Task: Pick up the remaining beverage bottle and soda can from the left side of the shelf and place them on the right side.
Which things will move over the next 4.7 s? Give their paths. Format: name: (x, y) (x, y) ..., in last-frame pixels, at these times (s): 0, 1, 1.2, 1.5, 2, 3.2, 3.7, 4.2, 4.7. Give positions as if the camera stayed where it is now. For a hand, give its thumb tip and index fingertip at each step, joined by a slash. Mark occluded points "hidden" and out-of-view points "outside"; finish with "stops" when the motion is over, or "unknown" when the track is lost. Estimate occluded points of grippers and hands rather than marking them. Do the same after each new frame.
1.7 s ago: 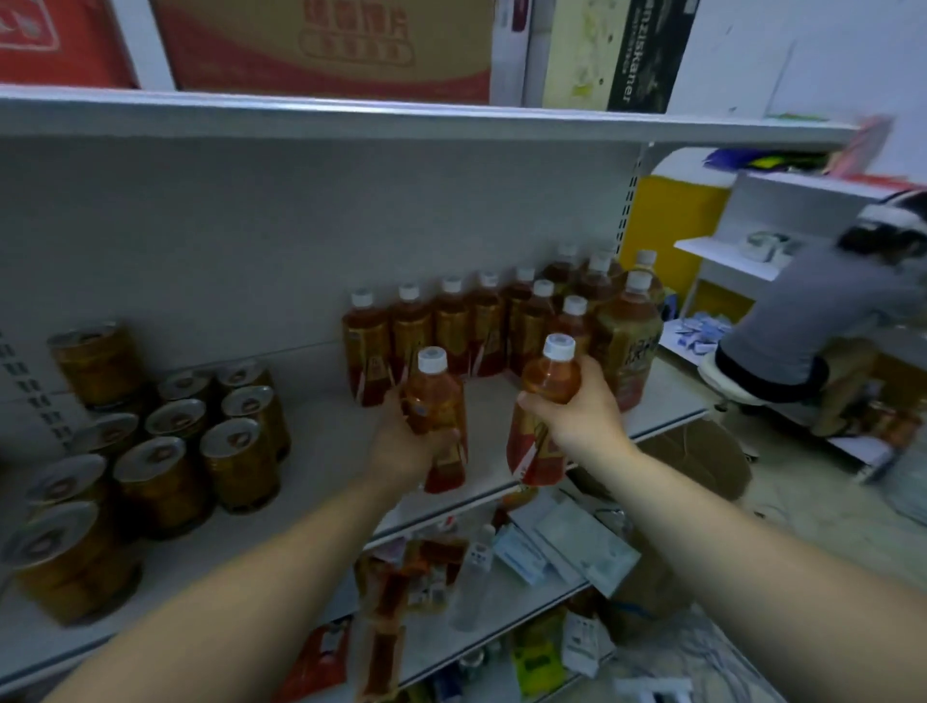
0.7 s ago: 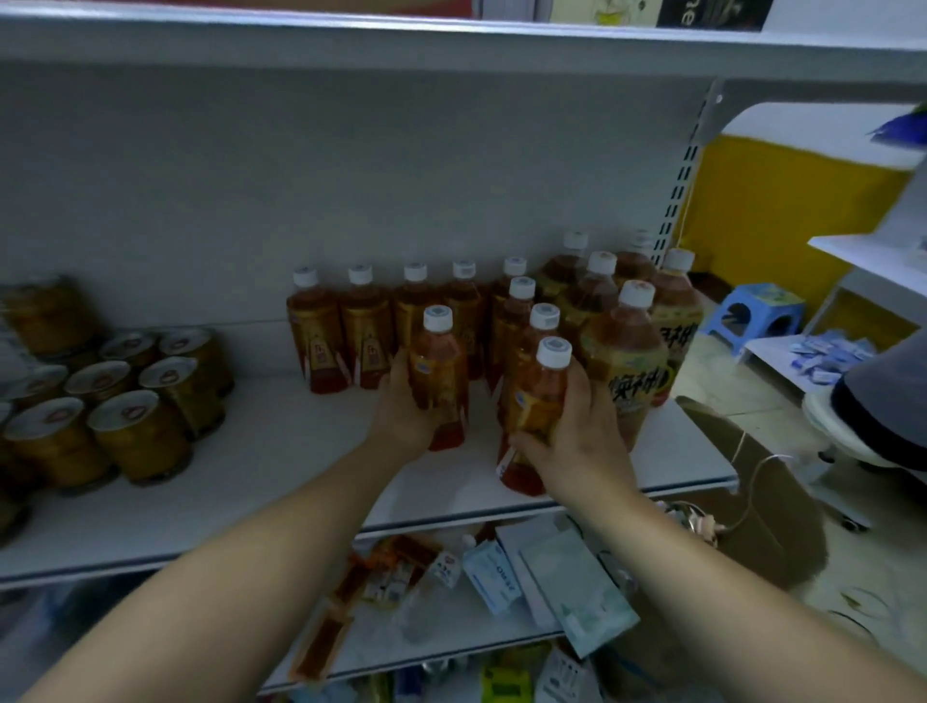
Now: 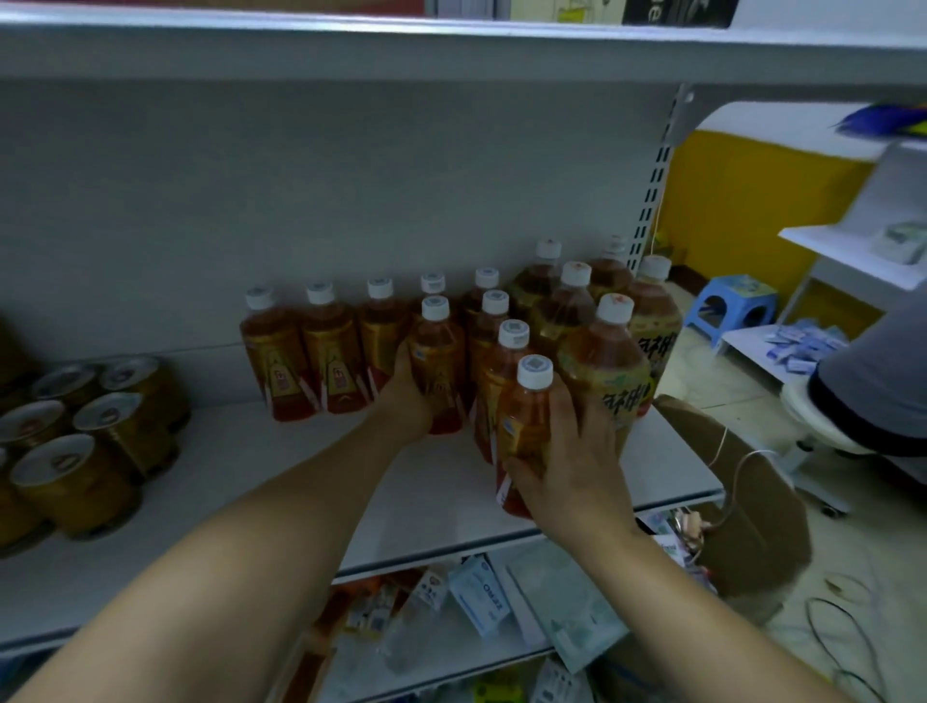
gold soda can: hidden outside outside outside outside outside outside outside (29, 568)
gold soda can: hidden outside outside outside outside outside outside (5, 591) (191, 543)
left hand: (459, 390)/(407, 333) outside outside outside outside outside outside outside (50, 593)/(43, 499)
right hand: (507, 460)/(550, 372) (29, 435)/(105, 326) outside outside outside outside outside outside/(29, 496) (151, 565)/(176, 502)

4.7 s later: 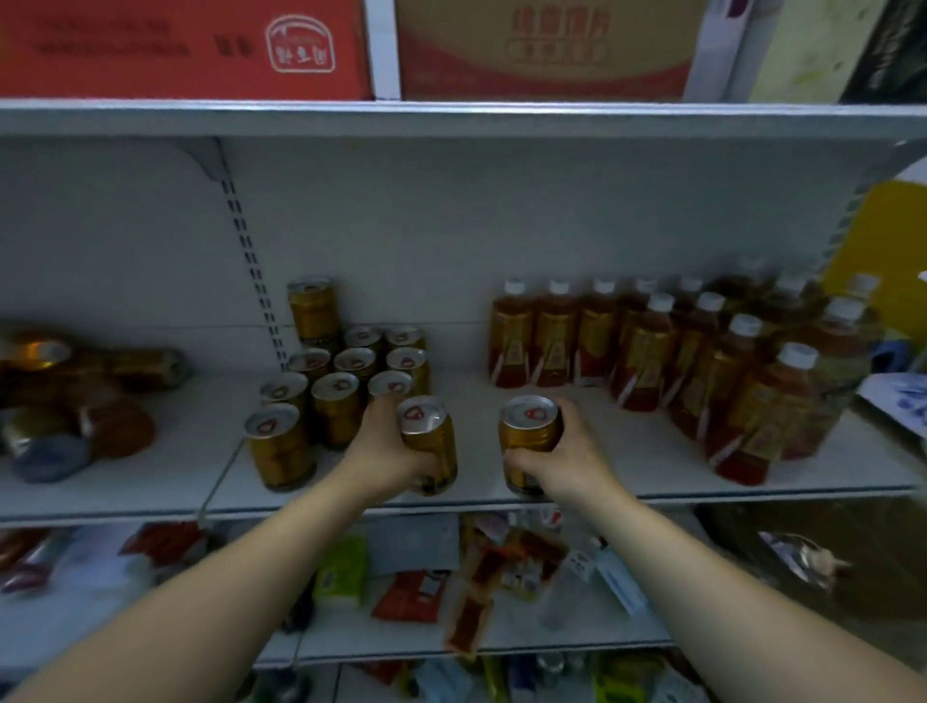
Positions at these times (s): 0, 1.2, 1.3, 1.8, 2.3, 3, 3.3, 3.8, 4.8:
gold soda can: (427, 444) (329, 445) stops
gold soda can: (530, 444) (381, 453) (386, 443) stops
gold soda can: (43, 442) (43, 442) (43, 442) (43, 442) (82, 443) (80, 472) (96, 424) (254, 342) (518, 431)
amber drink bottle with white cap: (109, 416) (109, 416) (109, 416) (109, 416) (90, 407) (125, 425) (140, 353) (342, 346) (642, 435)
left hand: (444, 461)/(417, 404) (319, 440)/(311, 372) (287, 418)/(274, 362) (63, 432)/(56, 427) (37, 471)/(59, 416) (46, 459)/(56, 446) (49, 427)/(26, 385) (234, 351)/(219, 307) (537, 453)/(518, 404)
right hand: (504, 454)/(528, 412) (328, 389)/(374, 350) (308, 373)/(346, 339) (120, 382)/(168, 340) (67, 447)/(107, 412) (97, 452)/(161, 404) (105, 373)/(139, 360) (300, 340)/(334, 331) (610, 433)/(658, 389)

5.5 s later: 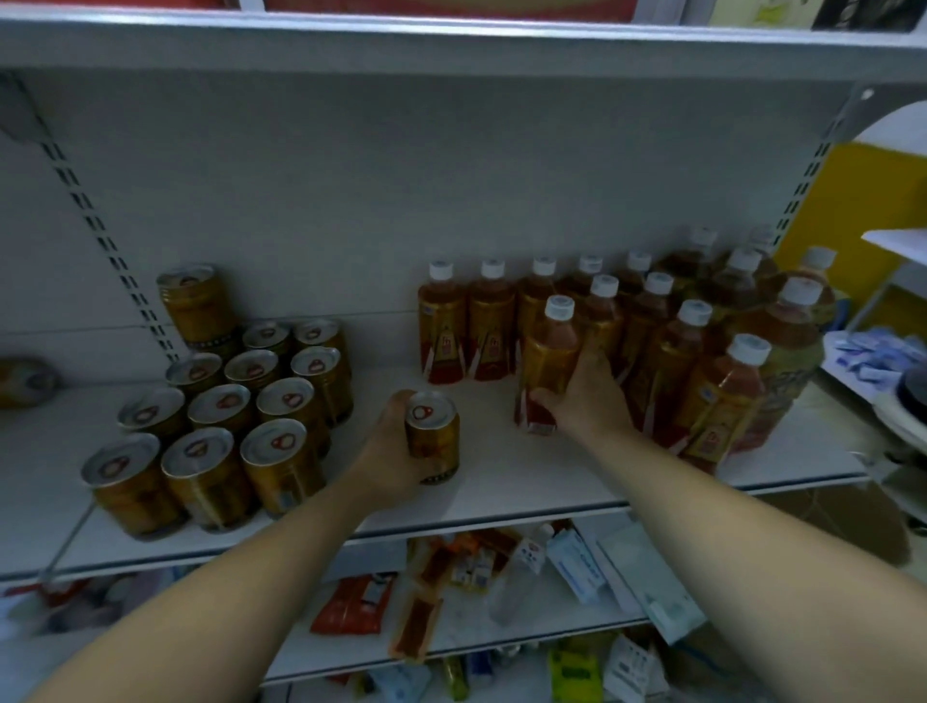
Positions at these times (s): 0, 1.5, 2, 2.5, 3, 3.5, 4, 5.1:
gold soda can: (432, 435) (259, 322) (255, 299) stops
amber drink bottle with white cap: (549, 365) (545, 331) stops
left hand: (448, 461)/(426, 401) (281, 339)/(241, 272) (267, 326)/(246, 258) (99, 401)/(66, 359) outside outside outside outside
right hand: (531, 386)/(590, 324) (351, 439)/(392, 398) (355, 440)/(393, 398) (236, 323)/(266, 331) outside outside outside outside

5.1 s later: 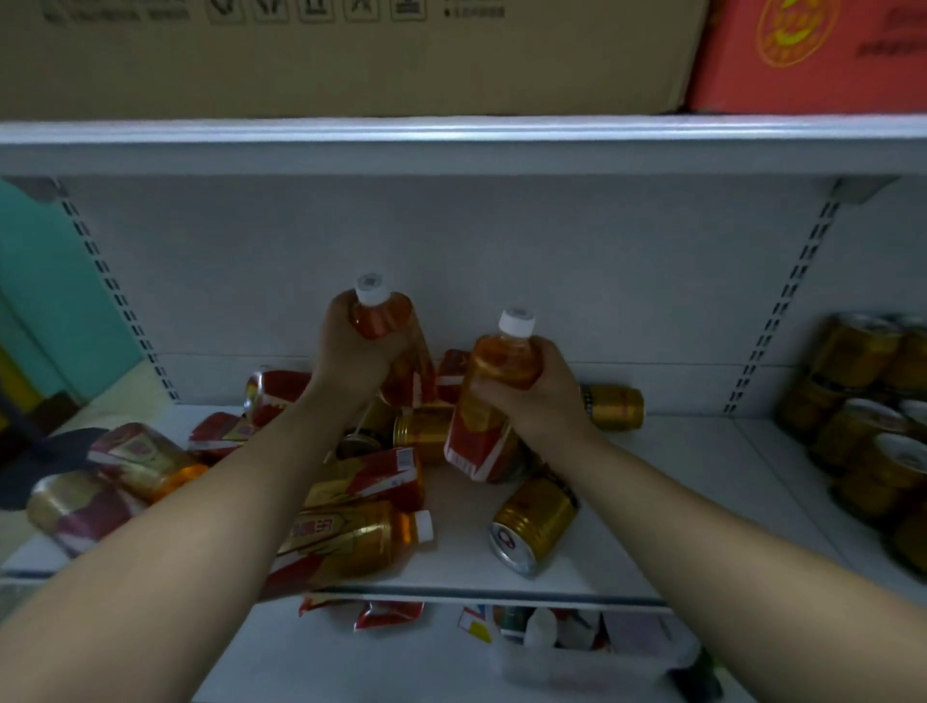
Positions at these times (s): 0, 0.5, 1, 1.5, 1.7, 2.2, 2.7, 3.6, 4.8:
amber drink bottle with white cap: (394, 345) (567, 402) outside outside outside outside outside outside outside
amber drink bottle with white cap: (492, 399) (712, 454) outside outside outside outside outside outside outside
left hand: (413, 328)/(383, 304) (605, 381)/(592, 330) outside outside outside outside outside outside outside
right hand: (468, 385)/(503, 341) (682, 416)/(744, 384) outside outside outside outside outside outside outside

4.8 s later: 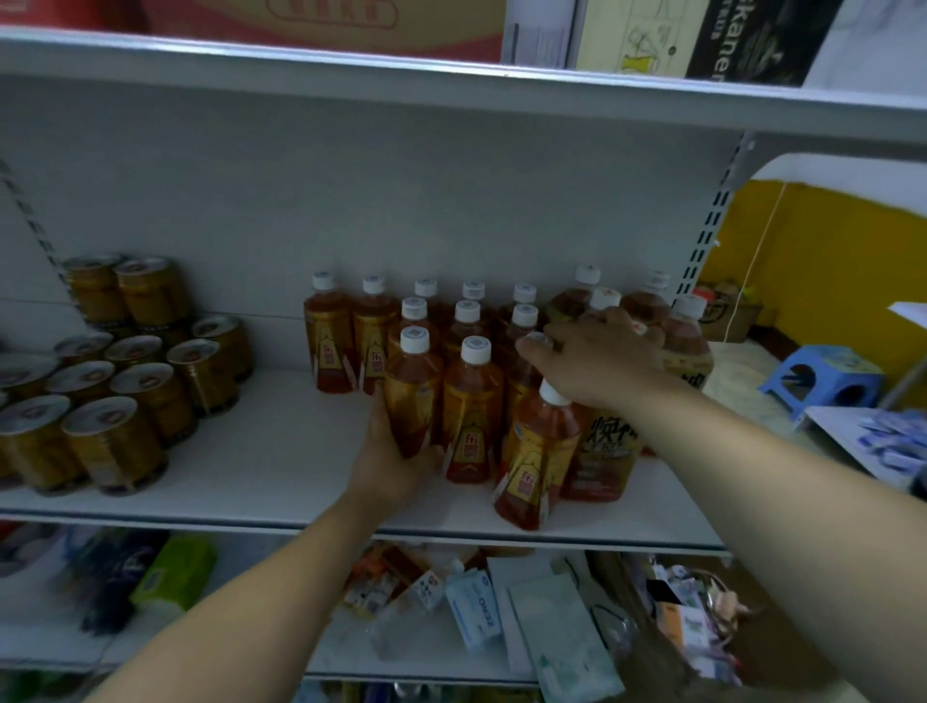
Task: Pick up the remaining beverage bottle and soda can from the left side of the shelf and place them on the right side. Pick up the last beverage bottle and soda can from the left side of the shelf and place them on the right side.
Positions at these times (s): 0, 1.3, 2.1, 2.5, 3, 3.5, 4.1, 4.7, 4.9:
left hand: (445, 447)/(382, 378) (419, 412)/(383, 368) outside outside outside outside outside outside outside
right hand: (519, 338)/(540, 345) (495, 384)/(533, 343) outside outside outside outside outside outside outside

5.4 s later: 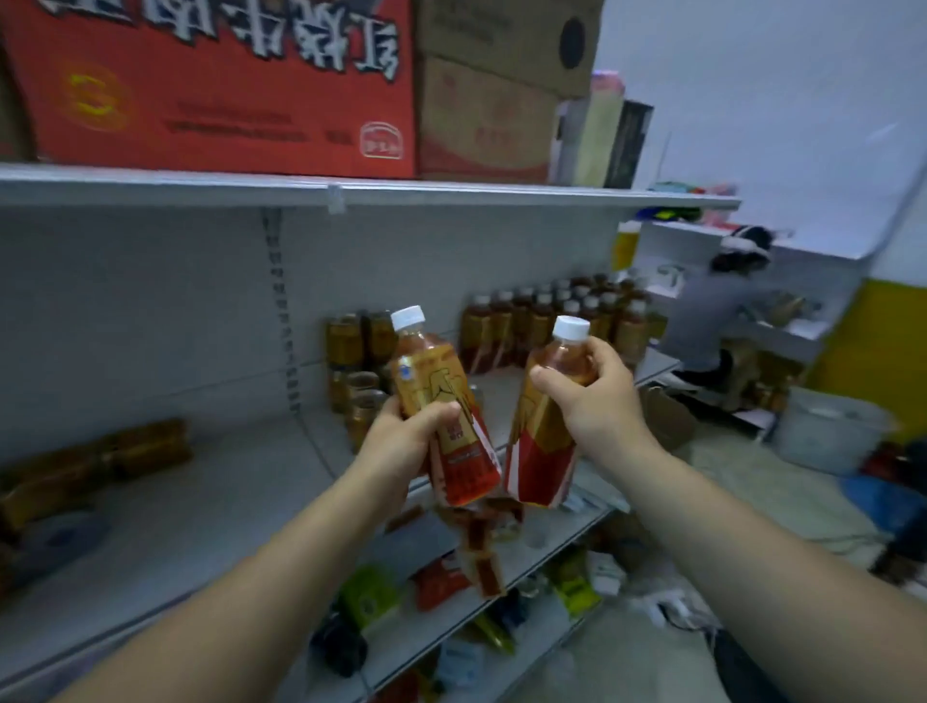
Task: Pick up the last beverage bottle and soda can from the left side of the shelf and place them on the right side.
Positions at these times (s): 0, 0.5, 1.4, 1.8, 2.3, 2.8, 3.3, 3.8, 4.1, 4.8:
amber drink bottle with white cap: hidden (627, 328) (627, 328) (623, 352) (622, 350) (626, 349) (630, 340) stops
amber drink bottle with white cap: (442, 410) (590, 388) (583, 354) (583, 352) (587, 350) (593, 351) stops
amber drink bottle with white cap: (550, 416) (687, 386) (609, 347) stops
left hand: (455, 405)/(440, 391) (607, 392)/(584, 375) (596, 365)/(569, 349) (607, 370)/(558, 352) (608, 364)/(566, 351) (607, 358)/(575, 350) (555, 296)/(539, 305) (566, 308)/(565, 320) (554, 306)/(549, 314) (529, 326)/(495, 313)
right hand: (528, 369)/(549, 353) (666, 356)/(685, 330) (609, 338)/(607, 312) (623, 332)/(615, 290) (626, 337)/(611, 293) (624, 336)/(610, 300) (590, 289)/(568, 283) (583, 295)/(554, 285) (573, 298)/(549, 287) (563, 291)/(539, 288)

